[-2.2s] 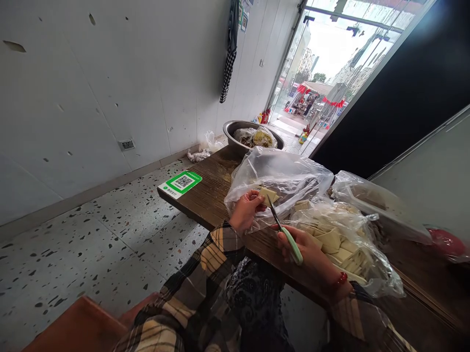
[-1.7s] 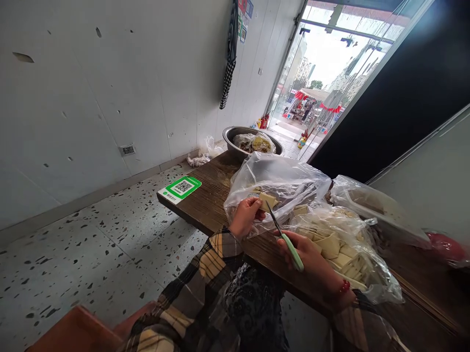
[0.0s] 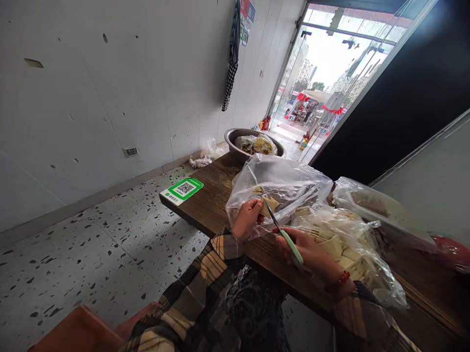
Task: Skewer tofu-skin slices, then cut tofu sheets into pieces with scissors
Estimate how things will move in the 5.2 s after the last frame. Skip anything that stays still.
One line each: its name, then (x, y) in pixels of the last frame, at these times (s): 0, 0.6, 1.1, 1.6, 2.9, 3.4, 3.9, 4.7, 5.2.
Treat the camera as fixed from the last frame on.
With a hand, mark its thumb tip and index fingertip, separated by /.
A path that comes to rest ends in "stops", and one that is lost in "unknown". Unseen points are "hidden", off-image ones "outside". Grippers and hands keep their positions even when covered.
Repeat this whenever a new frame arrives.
green-handled scissors: (283, 232) (281, 231) (281, 226) (298, 230) (365, 296) (363, 302) (358, 307) (321, 292) (309, 272)
stack of tofu-skin squares: hidden hidden hidden hidden (316, 247) (315, 246) (297, 228) (281, 221) (279, 202)
left hand: (265, 201)/(264, 208) (266, 201)/(265, 210) (266, 202)/(264, 210) (262, 198)/(261, 200) (310, 250)/(314, 241) (309, 253)/(312, 243) (298, 231)/(294, 228) (279, 222)/(276, 215) (279, 205)/(271, 203)

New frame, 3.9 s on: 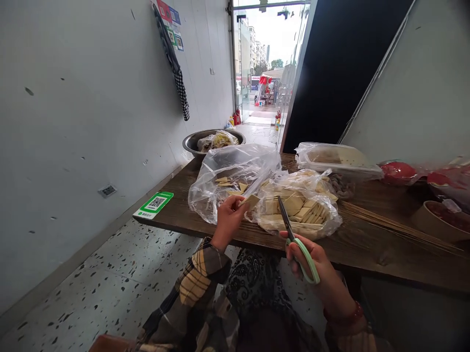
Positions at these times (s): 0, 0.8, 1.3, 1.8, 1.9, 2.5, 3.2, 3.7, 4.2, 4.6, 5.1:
green-handled scissors: (295, 242) (271, 243) (261, 232) (250, 217) (246, 217) (243, 216) (245, 215) (247, 215) (243, 210) (245, 209) (244, 206)
stack of tofu-skin squares: (249, 202) (238, 202) (233, 188) (232, 189) (233, 190) (233, 191) (233, 191) (234, 192) stops
left hand: (250, 204)/(247, 203) (232, 203)/(231, 198) (226, 189)/(225, 190) (225, 190)/(223, 193) (224, 190)/(223, 193) (225, 192)/(223, 195) (226, 193)/(224, 195) (224, 191)/(228, 196) (225, 191)/(229, 198) stops
right hand: (289, 244)/(281, 236) (262, 246)/(259, 237) (252, 237)/(252, 224) (242, 223)/(243, 220) (237, 221)/(240, 219) (235, 219)/(238, 217) (235, 219)/(240, 217) (239, 222)/(243, 217) (233, 217)/(238, 215) (237, 218)/(240, 214) (236, 213)/(240, 210)

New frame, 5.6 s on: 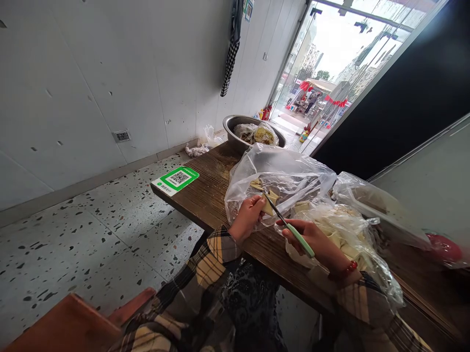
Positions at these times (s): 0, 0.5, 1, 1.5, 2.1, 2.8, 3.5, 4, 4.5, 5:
green-handled scissors: (286, 224) (285, 221) (299, 217) (365, 275) (390, 310) (411, 335) (390, 328) (371, 306) (383, 311) (384, 214)
stack of tofu-skin squares: hidden hidden hidden hidden hidden (335, 264) (316, 223) (316, 236) (319, 240) (316, 236)
left hand: (267, 199)/(266, 207) (266, 199)/(265, 205) (263, 195)/(262, 196) (272, 198)/(267, 191) (328, 252)/(328, 251) (336, 279)/(338, 265) (314, 236)/(304, 231) (318, 245)/(308, 241) (322, 246)/(310, 239) (320, 240)/(307, 235)
right hand: (281, 231)/(275, 228) (278, 227)/(273, 224) (293, 221)/(286, 216) (360, 273)/(339, 255) (386, 310)/(359, 284) (415, 337)/(375, 303) (388, 328)/(356, 293) (375, 310)/(349, 283) (380, 317)/(363, 284) (381, 228)/(387, 210)

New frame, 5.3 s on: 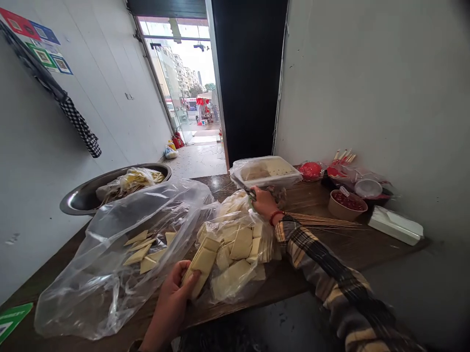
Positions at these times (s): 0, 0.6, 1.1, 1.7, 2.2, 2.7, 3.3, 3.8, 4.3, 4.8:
green-handled scissors: (250, 193) (308, 151) (311, 206) (280, 239) (296, 229) (262, 251) (261, 252) (259, 257) (255, 265) (259, 302)
stack of tofu-skin squares: (201, 264) (201, 266) (203, 263) (220, 261) (212, 249) (226, 236) (225, 247) (226, 246) (211, 246) (218, 243)
small plastic bag of pale tofu slices: (236, 204) (287, 181) (301, 194) (307, 199) stops
left hand: (201, 270)/(197, 268) (201, 268)/(198, 268) (202, 272)/(204, 264) (222, 263)/(222, 260) (212, 254)/(214, 250) (225, 242)/(228, 239) (218, 261)/(216, 250) (221, 260)/(218, 259) (211, 252)/(210, 245) (215, 247)/(215, 241)
right hand: (252, 199)/(250, 189) (300, 158)/(305, 148) (301, 212)/(304, 204) (276, 246)/(279, 235) (289, 234)/(295, 224) (257, 254)/(255, 238) (259, 256)/(254, 249) (256, 261)/(251, 250) (253, 278)/(245, 259) (254, 319)/(248, 296)

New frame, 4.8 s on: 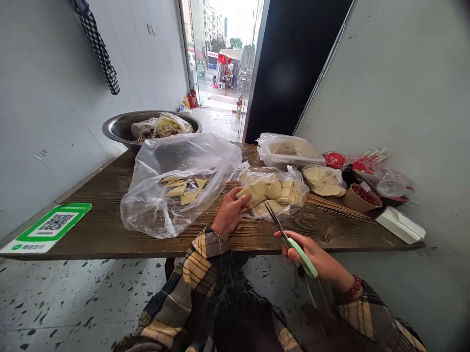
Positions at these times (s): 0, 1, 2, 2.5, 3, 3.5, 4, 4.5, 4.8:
green-handled scissors: (288, 241) (279, 230) (277, 228) (276, 223) (249, 227) (225, 223) (217, 220) (209, 218) (211, 216)
stack of tofu-skin squares: (253, 193) (256, 201) (254, 205) (251, 203) (194, 193) (183, 200) stops
left hand: (252, 194)/(248, 191) (257, 202)/(256, 200) (259, 206)/(259, 203) (255, 203)/(256, 201) (196, 194)/(199, 188) (184, 199)/(183, 198) (189, 201)/(186, 200) stops
right hand: (287, 249)/(274, 237) (274, 235)/(265, 228) (272, 233)/(265, 225) (271, 227)/(266, 221) (241, 239)/(239, 222) (221, 234)/(223, 217) (212, 234)/(214, 223) (199, 229)/(205, 222) (205, 226)/(209, 220)

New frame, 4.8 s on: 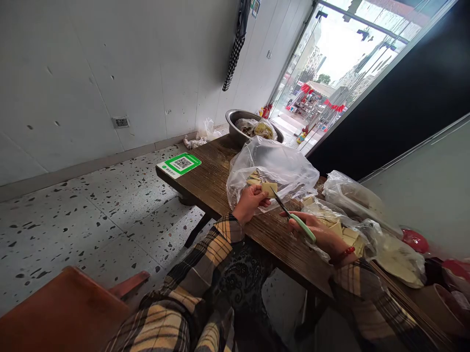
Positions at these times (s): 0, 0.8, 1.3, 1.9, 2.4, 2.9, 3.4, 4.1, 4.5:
green-handled scissors: (291, 215) (293, 217) (291, 216) (287, 212) (285, 209) (286, 206) (285, 205) (325, 227) (341, 243)
left hand: (272, 191)/(268, 191) (273, 193)/(269, 192) (270, 190)/(267, 195) (269, 191)/(266, 197) (266, 188)/(265, 194) (266, 189)/(265, 194) (266, 188)/(263, 194) (270, 189)/(265, 178) (301, 218)/(303, 217)
right hand: (288, 220)/(280, 217) (292, 221)/(283, 220) (288, 222)/(282, 219) (283, 216)/(278, 215) (281, 215)/(276, 211) (282, 214)/(276, 207) (280, 212)/(275, 209) (321, 233)/(312, 226) (337, 247)/(325, 237)

